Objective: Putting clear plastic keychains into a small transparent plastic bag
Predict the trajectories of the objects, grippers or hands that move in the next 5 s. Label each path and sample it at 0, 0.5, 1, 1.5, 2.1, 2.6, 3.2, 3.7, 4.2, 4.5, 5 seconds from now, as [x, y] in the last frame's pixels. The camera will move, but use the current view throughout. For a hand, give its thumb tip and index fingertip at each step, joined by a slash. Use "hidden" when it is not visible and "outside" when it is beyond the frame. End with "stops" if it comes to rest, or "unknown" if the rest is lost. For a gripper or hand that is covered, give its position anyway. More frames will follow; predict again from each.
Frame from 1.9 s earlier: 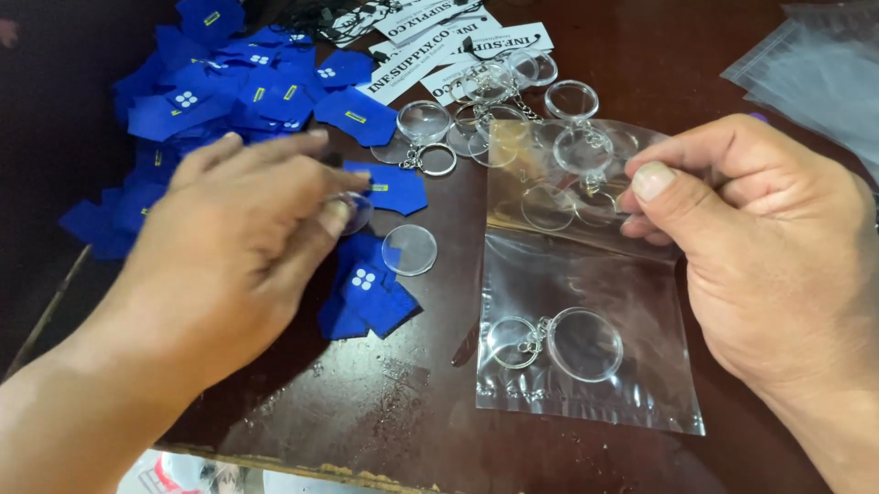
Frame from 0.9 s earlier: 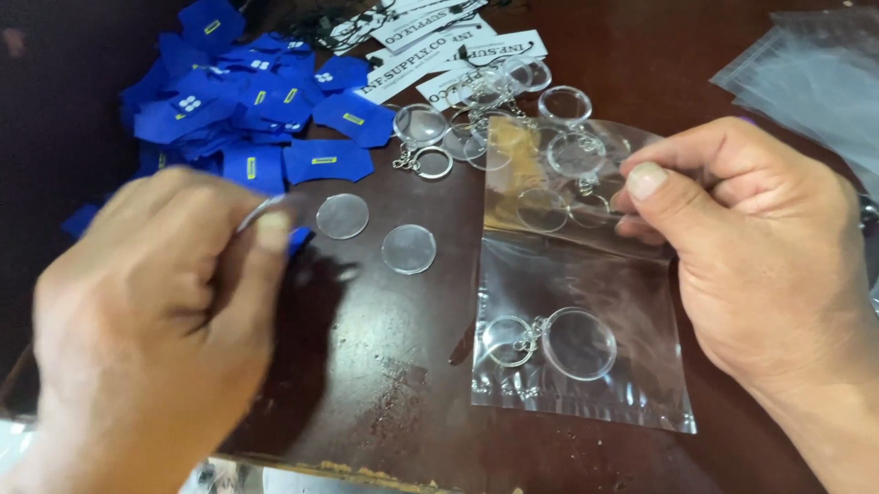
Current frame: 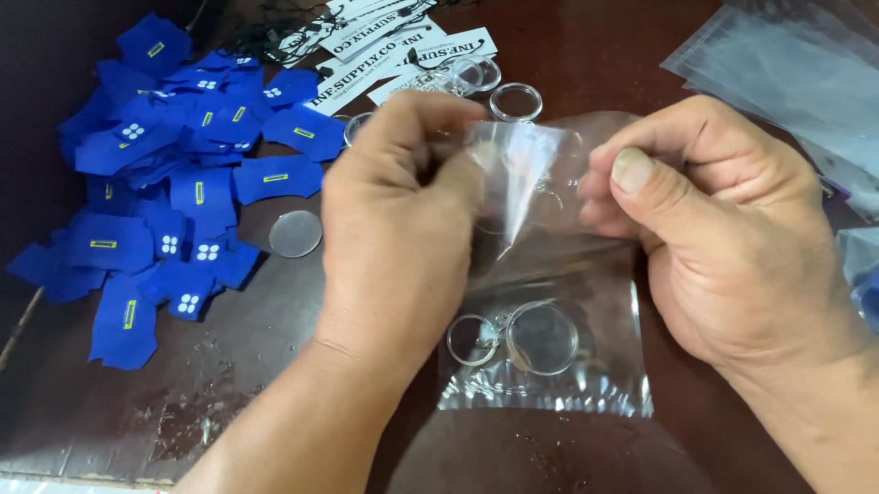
transparent plastic bag with keychain: [547, 268] [551, 285] [566, 255] [554, 256] [557, 253] [561, 246] [555, 259] [559, 256] [559, 269] stops
clear round plastic disc: [488, 158] [544, 160] [597, 161] [591, 171] [603, 162] [613, 153] [607, 176] [676, 107] [591, 103] [593, 104] [576, 154]
left hand: [483, 157]/[487, 125] [556, 187]/[538, 189] [545, 193]/[533, 216] [534, 160]/[522, 199] [505, 163]/[515, 170] [515, 162]/[504, 182] [505, 155]/[516, 185] [503, 159]/[515, 194] [511, 161]/[520, 207] [515, 163]/[512, 215] [511, 159]/[502, 223]
right hand: [615, 161]/[609, 160] [571, 181]/[558, 166] [607, 142]/[614, 135] [597, 146]/[608, 142] [616, 143]/[606, 139] [631, 134]/[619, 124] [601, 159]/[608, 148] [663, 120]/[698, 83] [605, 94]/[611, 91] [612, 95]/[617, 88] [592, 140]/[591, 132]

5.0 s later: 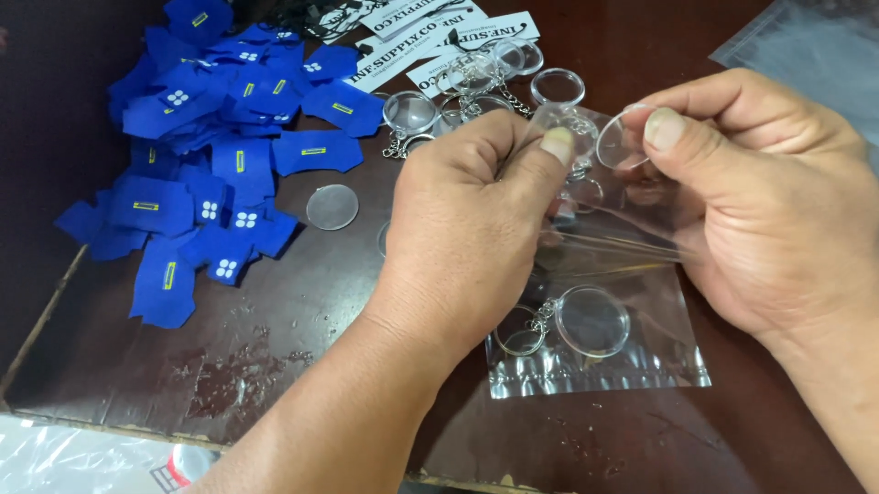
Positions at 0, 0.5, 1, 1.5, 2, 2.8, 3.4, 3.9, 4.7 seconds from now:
transparent plastic bag with keychain: [602, 254] [603, 254] [606, 255] [602, 244] [600, 251] [601, 253] [607, 263] [606, 268] [607, 283]
clear round plastic disc: [626, 137] [665, 109] [635, 136] [657, 118] [664, 108] [606, 166] [686, 91] [643, 128] [662, 114]
clear round plastic disc: [566, 137] [565, 139] [570, 137] [571, 134] [574, 140] [542, 124] [567, 139] [565, 137] [575, 142]
left hand: [562, 138]/[550, 201] [567, 152]/[578, 189] [565, 139]/[559, 198] [558, 122]/[577, 152] [571, 144]/[569, 193] [559, 138]/[571, 169] [578, 163]/[582, 197] [579, 163]/[587, 188] [593, 173]/[585, 215]
right hand: [644, 124]/[644, 115] [684, 103]/[686, 102] [647, 119]/[649, 114] [673, 104]/[669, 107] [688, 93]/[684, 95] [611, 150]/[612, 132] [713, 75]/[707, 86] [655, 111]/[659, 119] [678, 92]/[675, 107]

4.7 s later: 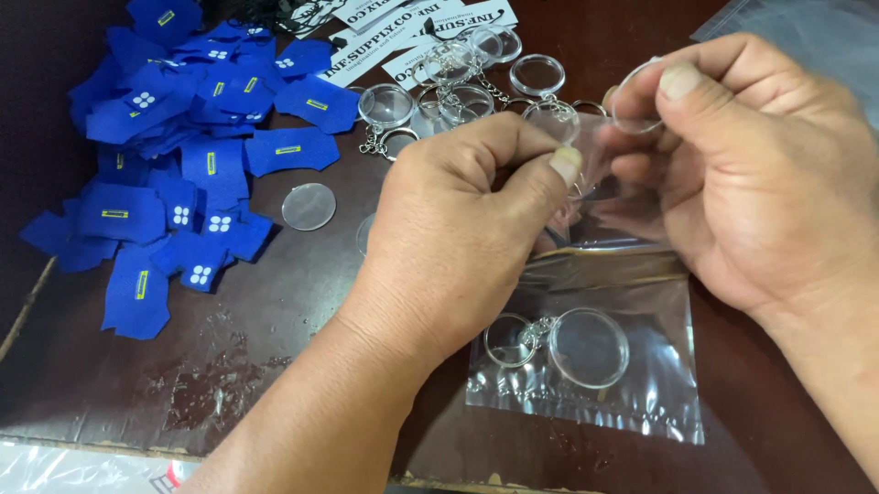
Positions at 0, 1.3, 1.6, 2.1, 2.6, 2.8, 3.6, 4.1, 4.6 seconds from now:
transparent plastic bag with keychain: [591, 272] [595, 260] [598, 256] [594, 251] [594, 256] [597, 256] [593, 262] [591, 264] [577, 268]
clear round plastic disc: [641, 96] [645, 93] [646, 94] [650, 89] [628, 111] [613, 131] [629, 113] [597, 141] [608, 165]
left hand: [571, 159]/[565, 202] [559, 141]/[564, 175] [576, 151]/[568, 167] [554, 149]/[558, 171] [566, 167]/[559, 195] [567, 155]/[561, 188] [560, 164]/[561, 189] [549, 155]/[549, 180] [537, 141]/[541, 166]
right hand: [657, 72]/[654, 88] [660, 73]/[658, 77] [661, 76]/[665, 80] [669, 71]/[674, 73] [643, 90]/[641, 95] [622, 112]/[624, 106] [650, 94]/[648, 96] [598, 121]/[596, 105] [600, 142]/[600, 89]

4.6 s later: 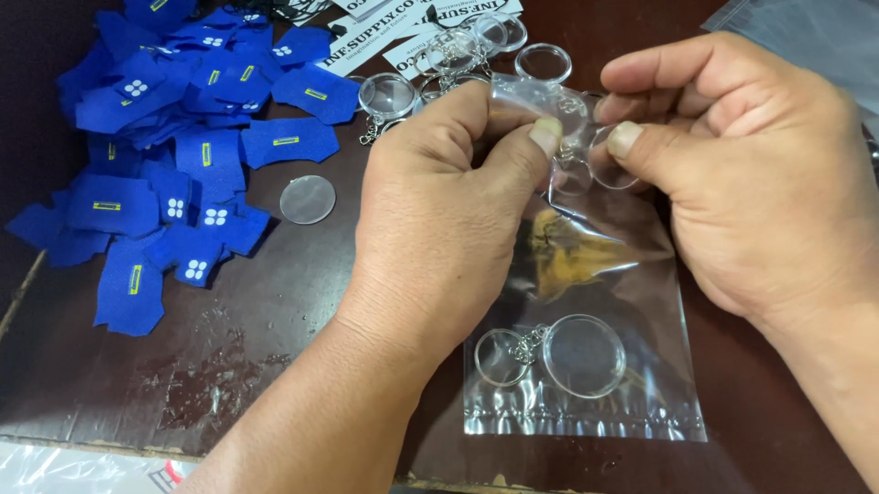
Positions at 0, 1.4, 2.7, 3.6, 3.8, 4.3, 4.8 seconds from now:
transparent plastic bag with keychain: [584, 263] [592, 278] [587, 238] [588, 248] [587, 246] [589, 248] [598, 253]
clear round plastic disc: [617, 158] [620, 129] [691, 271] [656, 54] [629, 80] [622, 62] outside
left hand: [544, 131]/[549, 158] [559, 154]/[576, 171] [526, 107]/[535, 127] [544, 112]/[548, 143] [546, 112]/[551, 134] [547, 111]/[549, 149] [543, 108]/[550, 145]
right hand: [608, 134]/[609, 78] [625, 99]/[650, 42] [685, 281]/[672, 247] [675, 45]/outside [638, 59]/[655, 34] [632, 34]/[639, 19] outside

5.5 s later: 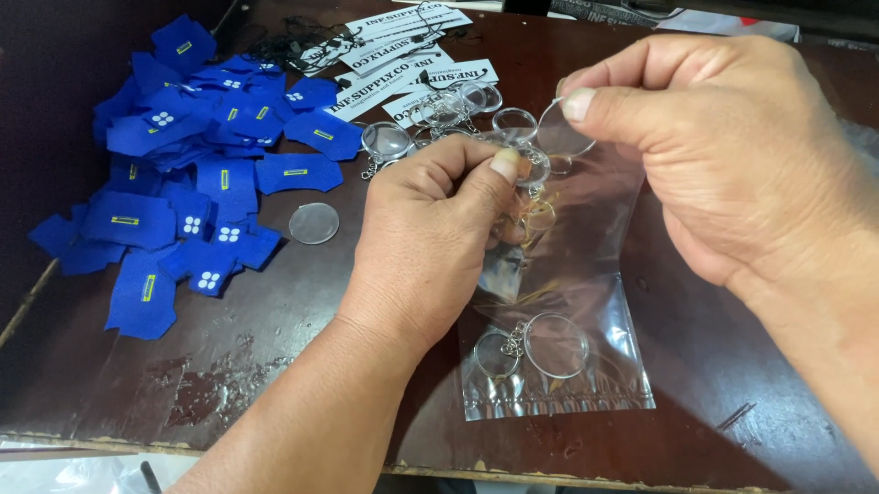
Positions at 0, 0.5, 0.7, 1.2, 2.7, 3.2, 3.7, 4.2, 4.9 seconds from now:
transparent plastic bag with keychain: [556, 272] [556, 262] [551, 260] [515, 188] [543, 228] [550, 218] [573, 246] [559, 262] [651, 306]
clear round plastic disc: [564, 129] hidden hidden hidden hidden hidden hidden hidden [489, 199]
clear round keychain with metal ring: [530, 155] [530, 155] [530, 155] [530, 155] [530, 155] [530, 155] hidden hidden [559, 166]
left hand: [516, 156]/[523, 186] [507, 154]/[516, 185] [490, 149]/[502, 177] [419, 128]/[438, 147] [495, 158]/[495, 197] [495, 159]/[483, 204] [532, 198]/[504, 237] [523, 197]/[509, 232] [608, 289]/[587, 306]
right hand: [563, 104]/[570, 93] [650, 112]/[640, 111] [610, 183]/[593, 167] [636, 180]/[629, 160] [558, 246]/[544, 217] [592, 207]/[586, 199] [530, 172]/[515, 130] [557, 203]/[543, 182] [573, 167]/[565, 153]

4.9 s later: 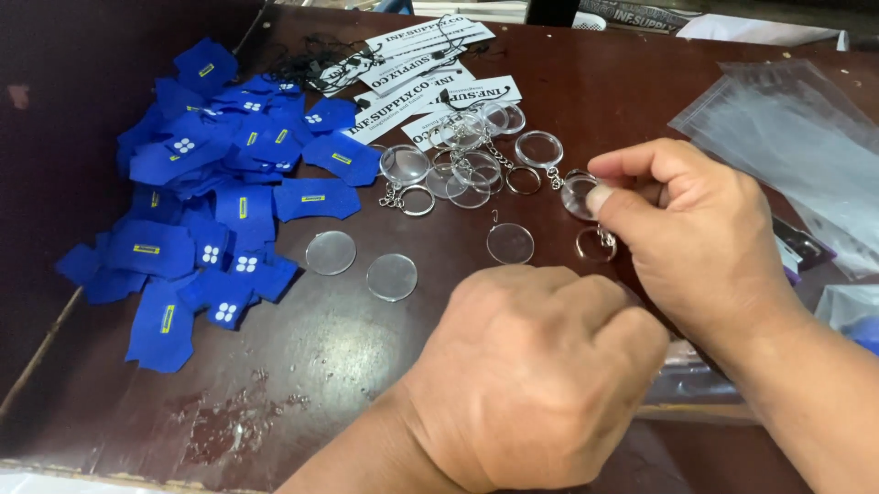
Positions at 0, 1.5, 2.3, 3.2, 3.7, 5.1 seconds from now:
transparent plastic bag with keychain: [687, 373] [687, 401] [581, 293] [558, 285] [557, 277] [552, 300]
clear round plastic disc: [510, 244] [552, 216] [669, 155] [646, 262] [631, 269] [612, 252]
clear round plastic disc: hidden hidden [515, 183] [510, 307] [509, 322] hidden
clear round keychain with metal ring: [584, 196] hidden [580, 176] stops
left hand: [638, 351]/[614, 366] [644, 368]/[624, 375] [508, 189]/[515, 238] [479, 175]/[489, 214] [469, 177]/[475, 219] [495, 199]/[493, 224]
right hand: [599, 197]/[591, 180] [557, 206]/[586, 207] [669, 160]/[703, 137] [635, 231]/[632, 247] [627, 230]/[613, 241] [640, 221]/[630, 223]

